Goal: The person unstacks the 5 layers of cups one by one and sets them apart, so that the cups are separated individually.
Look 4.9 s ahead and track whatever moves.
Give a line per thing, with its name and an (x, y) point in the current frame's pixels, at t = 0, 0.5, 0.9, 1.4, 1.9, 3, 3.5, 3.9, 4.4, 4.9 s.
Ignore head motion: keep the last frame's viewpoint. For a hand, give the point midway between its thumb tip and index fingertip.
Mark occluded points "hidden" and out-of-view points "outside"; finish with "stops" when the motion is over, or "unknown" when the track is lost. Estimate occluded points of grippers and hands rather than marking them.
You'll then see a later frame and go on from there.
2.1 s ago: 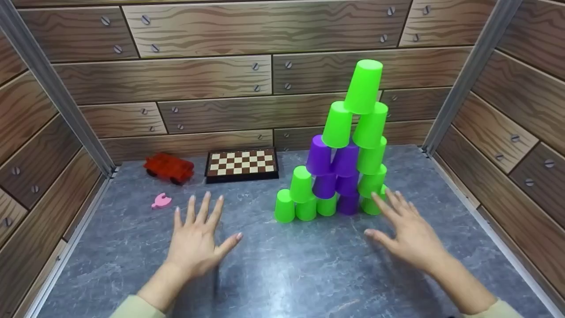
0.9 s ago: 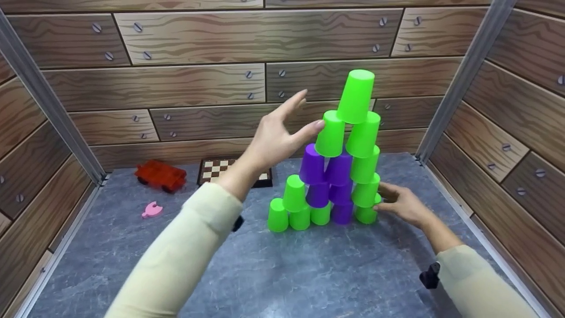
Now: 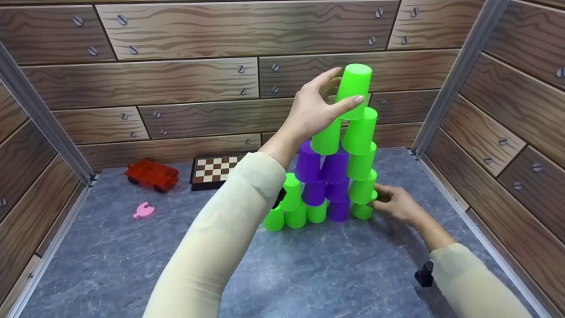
green plastic cup: (354, 90) (354, 91) (338, 84) (255, 98) (182, 152) (149, 217) stops
left hand: (357, 89) (360, 92) (346, 86) (266, 100) (196, 152) (161, 215) (162, 215) (160, 211) (165, 175) (267, 130)

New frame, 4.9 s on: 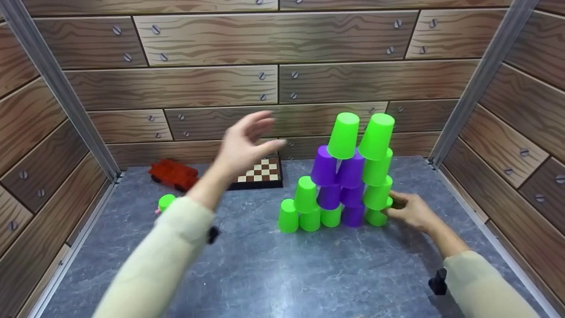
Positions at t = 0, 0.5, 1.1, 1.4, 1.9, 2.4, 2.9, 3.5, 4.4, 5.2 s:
green plastic cup: (343, 136) (343, 136) (344, 135) (326, 131) (249, 135) (190, 172) (161, 215) (162, 229) stops
left hand: (286, 133) (348, 128) (356, 126) (338, 121) (260, 126) (203, 166) (175, 208) (174, 222) stops

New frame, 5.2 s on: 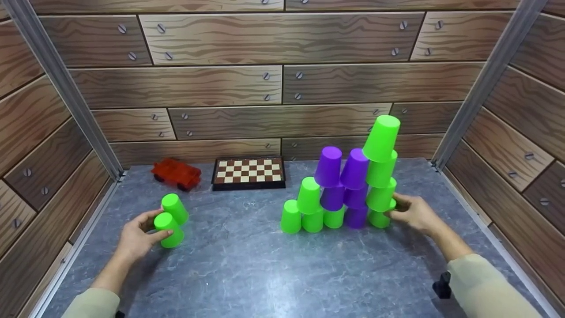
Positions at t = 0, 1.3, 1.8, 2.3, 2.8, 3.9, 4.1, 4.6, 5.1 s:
green plastic cup: (381, 139) (381, 139) (381, 139) (380, 139) (377, 136) (220, 159) (195, 179) (165, 223) (158, 248)
left hand: (180, 223) (279, 141) (370, 130) (391, 131) (389, 127) (230, 150) (205, 169) (177, 215) (170, 240)

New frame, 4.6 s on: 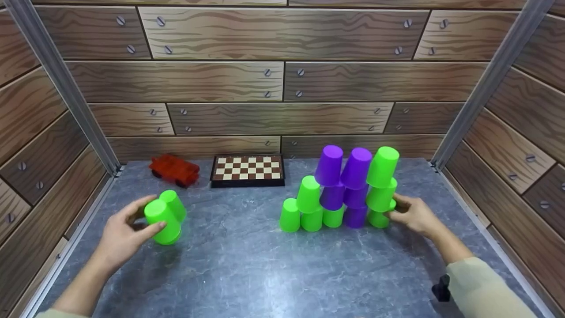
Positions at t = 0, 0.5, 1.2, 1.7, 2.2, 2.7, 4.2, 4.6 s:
green plastic cup: (162, 220) (155, 245) (159, 249) stops
purple plastic cup: (329, 165) (329, 165) (329, 165) (329, 165) (329, 165) (329, 165) (323, 160) (272, 150)
left hand: (174, 212) (168, 237) (171, 241) (170, 239) (188, 200) (285, 161) (335, 151) (286, 140)

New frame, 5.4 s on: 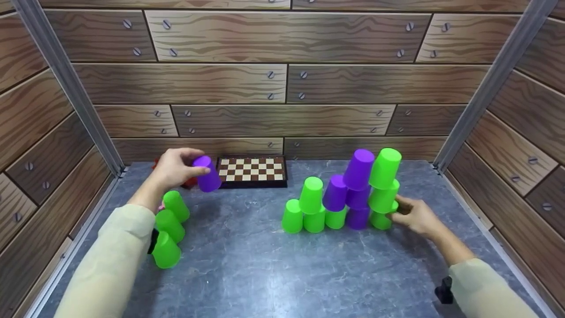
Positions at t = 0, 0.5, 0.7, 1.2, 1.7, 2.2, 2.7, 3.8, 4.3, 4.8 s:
purple plastic cup: (207, 173) (198, 188) (197, 192) (197, 199) stops
purple plastic cup: (358, 170) (358, 170) (358, 170) (358, 170) (358, 170) (358, 170) (358, 170) (358, 169) (352, 164) (304, 144)
left hand: (218, 166) (210, 181) (210, 185) (211, 193) (211, 195) (211, 188) (256, 157) (370, 161) (366, 155) (317, 133)

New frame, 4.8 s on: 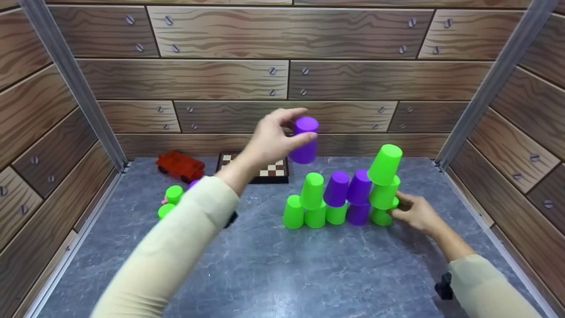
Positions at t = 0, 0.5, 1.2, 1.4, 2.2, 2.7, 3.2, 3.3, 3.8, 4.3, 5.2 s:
purple plastic cup: (305, 140) (244, 141) (207, 175) (203, 187) (195, 212) (196, 215) (196, 216) (197, 216) (196, 216) (198, 216) hidden
left hand: (318, 129) (260, 131) (218, 170) (214, 182) (207, 205) (209, 209) (209, 211) (209, 212) (209, 211) (209, 207) (306, 151)

